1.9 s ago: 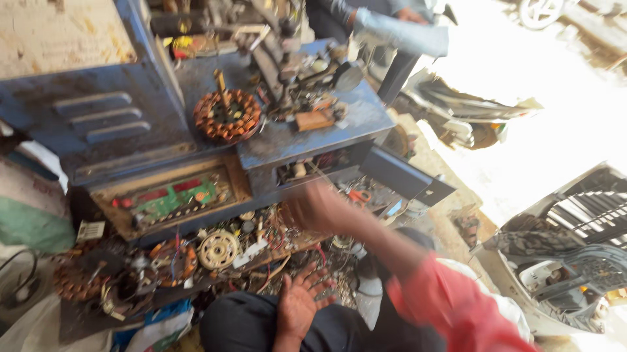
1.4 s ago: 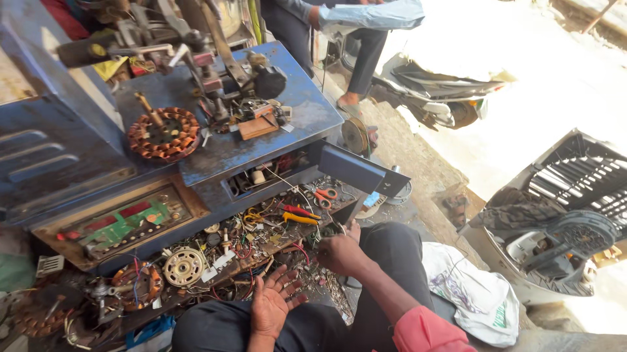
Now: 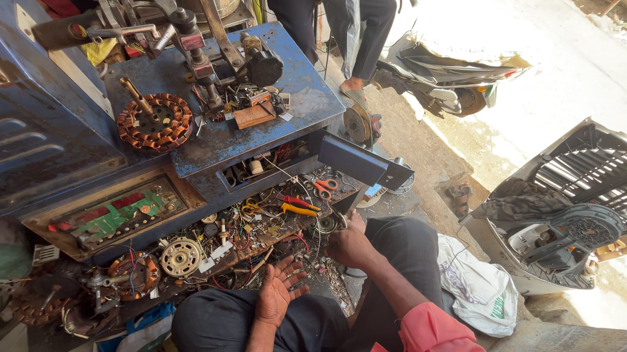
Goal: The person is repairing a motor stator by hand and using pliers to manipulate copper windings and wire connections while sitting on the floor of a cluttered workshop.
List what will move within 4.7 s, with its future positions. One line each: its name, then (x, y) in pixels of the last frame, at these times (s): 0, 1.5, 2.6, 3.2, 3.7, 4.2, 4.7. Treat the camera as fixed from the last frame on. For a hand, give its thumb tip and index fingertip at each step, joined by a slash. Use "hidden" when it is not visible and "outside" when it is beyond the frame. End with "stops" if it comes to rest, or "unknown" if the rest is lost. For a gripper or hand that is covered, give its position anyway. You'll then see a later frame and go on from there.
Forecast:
right hand: (326, 252)/(333, 249) (326, 257)/(334, 251) (328, 259)/(333, 253) (330, 260)/(335, 252) (329, 262)/(336, 252) stops

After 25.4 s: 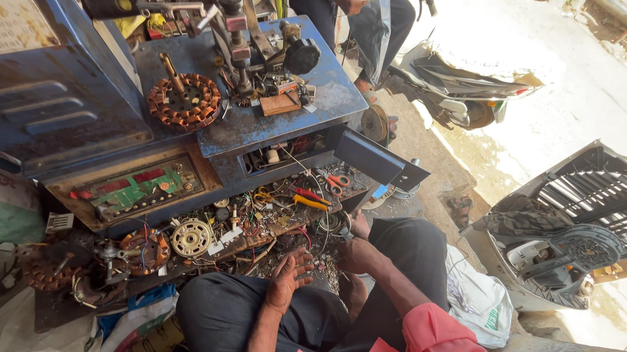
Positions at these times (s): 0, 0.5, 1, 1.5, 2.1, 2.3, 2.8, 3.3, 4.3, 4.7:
right hand: (338, 267)/(343, 259) (337, 268)/(344, 259) (337, 269)/(343, 259) (337, 270)/(343, 258) (337, 270)/(344, 258) (338, 270)/(344, 258) (338, 270)/(343, 257) (339, 270)/(343, 257) (317, 278)/(321, 266) (314, 278)/(317, 267)

